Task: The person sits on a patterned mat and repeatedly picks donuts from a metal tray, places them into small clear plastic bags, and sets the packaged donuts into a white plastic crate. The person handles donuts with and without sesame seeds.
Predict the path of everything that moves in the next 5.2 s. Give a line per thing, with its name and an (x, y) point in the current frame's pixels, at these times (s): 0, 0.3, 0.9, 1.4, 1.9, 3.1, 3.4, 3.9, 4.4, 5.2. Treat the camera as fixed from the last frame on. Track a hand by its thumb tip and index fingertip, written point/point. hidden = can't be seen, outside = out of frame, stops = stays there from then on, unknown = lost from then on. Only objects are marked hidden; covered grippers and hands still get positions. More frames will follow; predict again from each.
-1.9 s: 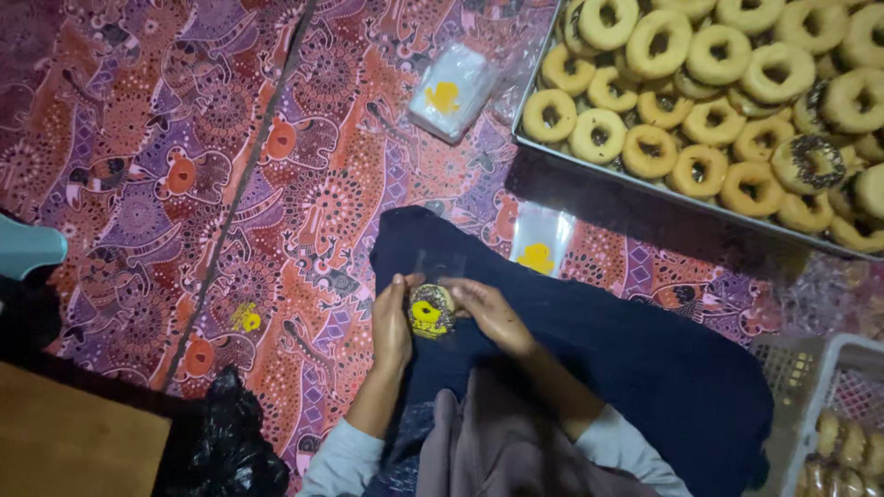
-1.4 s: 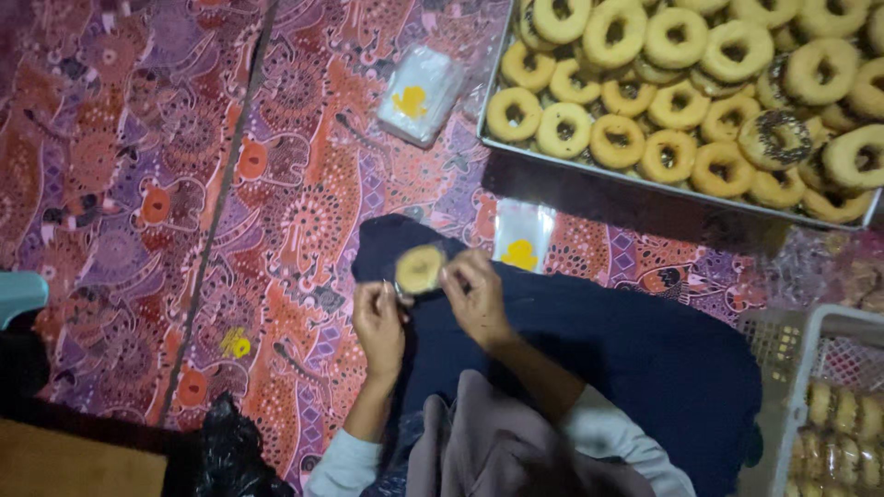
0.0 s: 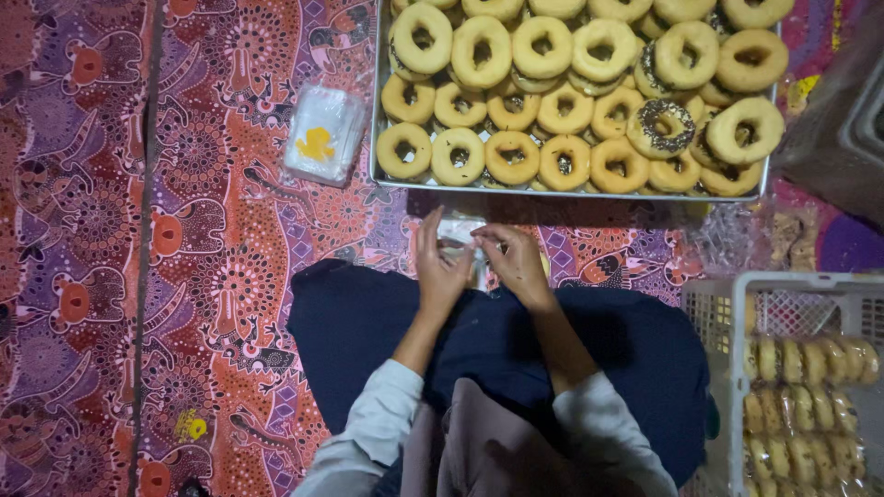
sprinkled donut: (662, 127) (662, 127) (662, 127) (650, 130) (498, 247) (423, 251) (403, 295) (343, 377) (340, 370) (342, 363)
small clear bag with yellow logo: (460, 248) (466, 267) (520, 237) (481, 207) (463, 221) (404, 256) (386, 303) (324, 389) (321, 378) (329, 370)
left hand: (464, 245)/(447, 214) (474, 246)/(474, 236) (502, 267)/(466, 228) (424, 175)/(455, 174) (417, 194)/(440, 173) (394, 222)/(417, 198) (439, 329)/(410, 289) (342, 347)/(346, 335) (342, 331)/(346, 321) (350, 335)/(350, 322)
right hand: (481, 238)/(478, 228) (494, 261)/(490, 245) (513, 264)/(511, 234) (619, 158)/(684, 120) (493, 272)/(515, 223) (427, 270)/(431, 235) (427, 301)/(419, 258) (363, 353)/(356, 345) (355, 348)/(344, 335) (364, 330)/(340, 306)

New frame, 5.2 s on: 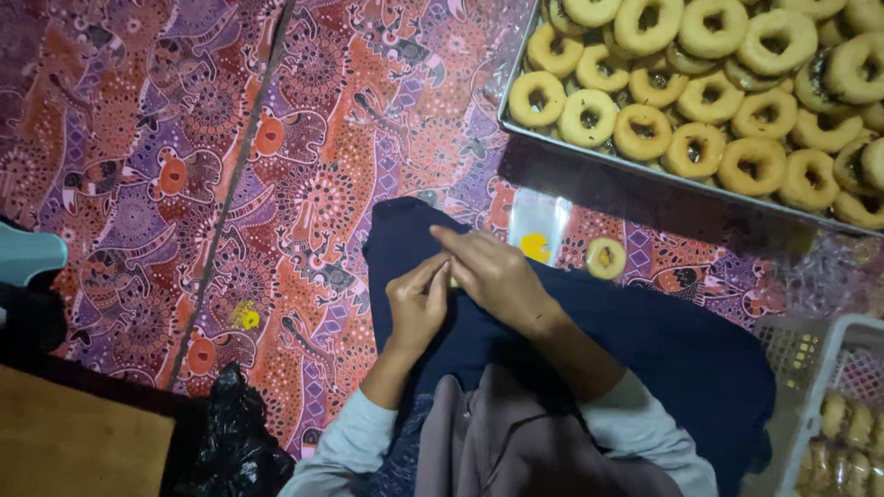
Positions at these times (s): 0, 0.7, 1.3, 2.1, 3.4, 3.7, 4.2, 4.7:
sprinkled donut: (453, 279) (435, 289) (453, 261) (620, 264) stops
sprinkled donut: (753, 167) (753, 167) (753, 167) (753, 167) (771, 178) (668, 261) (654, 258) (574, 255)
small clear bag with yellow logo: (453, 276) (433, 285) (453, 261) (618, 264) stops
small clear bag with yellow logo: hidden hidden hidden (548, 228) (540, 200) (541, 198) (552, 208) (536, 195)
left hand: (444, 264)/(447, 252) (401, 260)/(413, 255) (436, 276)/(433, 283) (558, 235)/(558, 232) (509, 168)/(538, 177) (504, 174)/(532, 177) (515, 184)/(528, 182) (518, 186)/(530, 170)
right hand: (458, 263)/(446, 232) (454, 270)/(439, 262) (486, 279)/(489, 273) (583, 225)/(597, 211) (729, 184)/(831, 143) (674, 300)/(691, 246) (644, 296)/(668, 257) (569, 287)/(598, 249)

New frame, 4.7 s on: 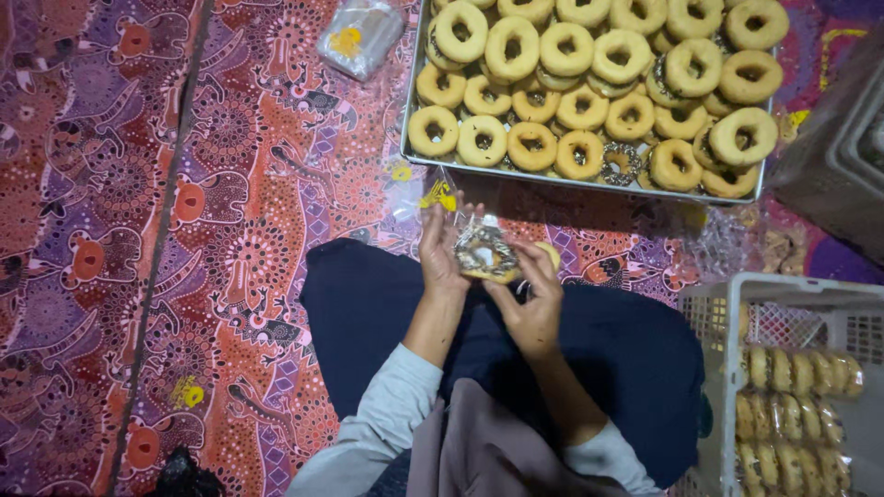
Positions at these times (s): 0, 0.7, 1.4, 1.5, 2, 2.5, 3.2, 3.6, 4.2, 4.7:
sprinkled donut: (486, 254) (477, 253) (468, 240) (470, 235) (472, 214) (452, 220) (379, 326) (385, 311) (370, 315) (392, 330)
small clear bag with yellow logo: (449, 210) (460, 231) (459, 225) (461, 218) (469, 202) (452, 213) (378, 314) (384, 302) (366, 305) (387, 323)
left hand: (430, 204)/(440, 189) (415, 212)/(441, 203) (432, 219)/(454, 193) (432, 224)/(466, 203) (481, 239)/(464, 208) (491, 287)/(484, 263) (355, 303)/(360, 299) (356, 307)/(361, 296) (332, 307)/(345, 297) (365, 308)/(370, 309)
right hand: (487, 282)/(504, 244) (487, 288)/(503, 251) (474, 271)/(490, 234) (472, 264)/(487, 228) (484, 245)/(496, 208) (474, 246)/(473, 211) (379, 319)/(377, 311) (406, 264)/(401, 250) (399, 307)/(390, 299) (387, 290)/(385, 292)

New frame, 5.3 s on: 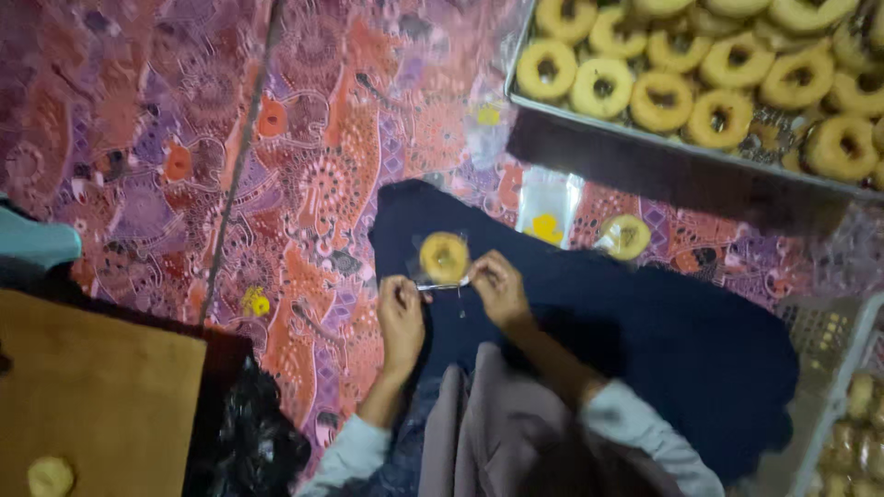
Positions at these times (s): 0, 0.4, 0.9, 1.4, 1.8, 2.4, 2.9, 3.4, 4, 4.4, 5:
donut in a clear bag: hidden hidden hidden hidden hidden (624, 240) (674, 268) (745, 300) (839, 341) outside outside
sprinkled donut: (624, 236) (624, 236) (624, 236) (621, 238) (619, 239) (614, 242) (671, 277) (753, 309) (860, 350) outside outside
sprinkled donut: (443, 257) (456, 261) (518, 264) (636, 240) (615, 245) (587, 242) (638, 281) outside outside outside outside
small clear bag with yellow logo: (622, 236) (622, 236) (622, 236) (618, 238) (615, 239) (610, 242) (666, 276) (747, 307) (856, 349) outside outside
small clear bag with yellow logo: (443, 260) (456, 261) (518, 264) (636, 240) (615, 245) (587, 242) (638, 281) outside outside outside outside
small clear bag with yellow logo: hidden hidden hidden hidden hidden hidden hidden hidden (553, 212) (590, 230) (599, 247)
left hand: (412, 279)/(415, 284) (433, 292)/(432, 298) (500, 290)/(500, 286) (630, 250)/(612, 240) (619, 239)/(613, 236) (583, 230)/(600, 221) (636, 270)/(645, 241) (638, 250)/(618, 220) (544, 209)/(547, 204) (606, 249)/(609, 218) (613, 242)/(620, 232)
right hand: (473, 275)/(473, 280) (478, 269)/(495, 236) (531, 256)/(522, 246) (654, 233)/(667, 223) (663, 239)/(649, 231) (651, 299)/(683, 269) (702, 280)/(732, 251) outside outside (612, 230)/(611, 223) (625, 253)/(634, 221)

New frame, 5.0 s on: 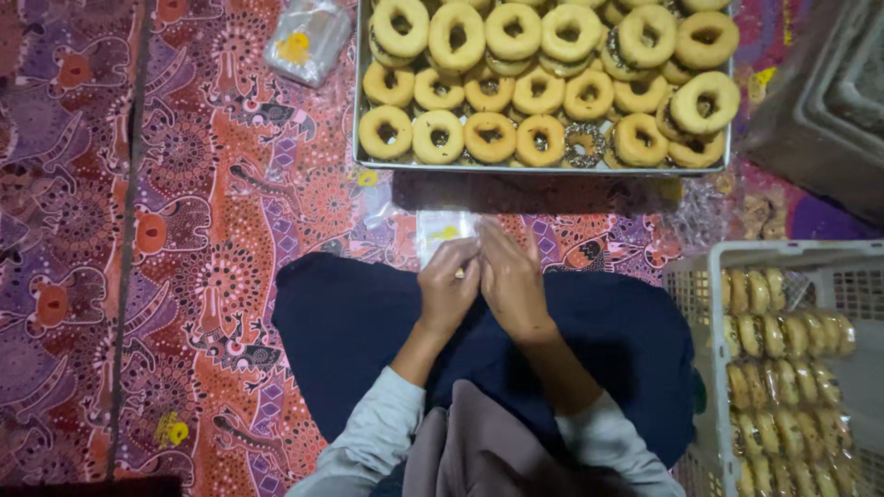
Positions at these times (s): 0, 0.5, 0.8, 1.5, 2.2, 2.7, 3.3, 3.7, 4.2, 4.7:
sprinkled donut: (704, 104) (704, 104) (704, 104) (700, 93) (471, 236) (413, 270) (355, 356) (346, 343) (362, 329) (356, 315)
small clear bag with yellow logo: (460, 260) (472, 247) (494, 207) (453, 201) (452, 214) (409, 264) (347, 354) (337, 336) (357, 323) (354, 312)
left hand: (469, 252)/(471, 242) (459, 241)/(461, 233) (505, 262)/(487, 238) (410, 179)/(438, 175) (410, 204)/(439, 176) (444, 314)/(437, 284) (340, 329)/(342, 316) (314, 330)/(317, 315) (320, 314)/(335, 307) (328, 315)/(329, 326)
right hand: (485, 259)/(480, 231) (512, 261)/(536, 223) (505, 257)/(509, 215) (691, 106)/(682, 76) (474, 264)/(494, 216) (443, 289)/(431, 254) (343, 339)/(321, 324) (400, 289)/(392, 268) (378, 296)/(365, 299) (384, 301)/(387, 300)

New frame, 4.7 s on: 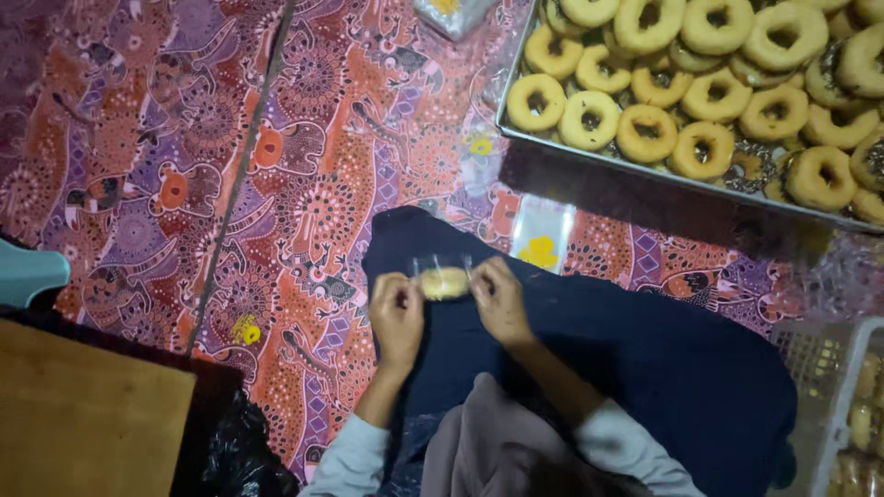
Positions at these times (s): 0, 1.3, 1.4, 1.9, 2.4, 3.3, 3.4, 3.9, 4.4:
sprinkled donut: (443, 282) (615, 266) stops
sprinkled donut: outside outside outside outside outside (609, 225) (617, 241) (613, 266) (589, 214)
small clear bag with yellow logo: (443, 279) (615, 266) stops
small clear bag with yellow logo: hidden (539, 236) (552, 247) (627, 246) (625, 208) (591, 184) (576, 192) (562, 209) (603, 214)
left hand: (417, 275)/(415, 286) (523, 227)/(512, 217) (537, 238)/(528, 224) (604, 274)/(610, 268) (592, 170)/(593, 163) (557, 163)/(595, 147) (531, 162)/(566, 148) (506, 170)/(536, 160) (582, 260)/(547, 202)
right hand: (471, 274)/(473, 274) (531, 236)/(533, 232) (547, 253)/(543, 245) (624, 279)/(634, 241) (856, 173)/outside (616, 260)/(664, 216) (617, 264)/(663, 225) (619, 296)/(662, 257) (595, 253)/(635, 210)

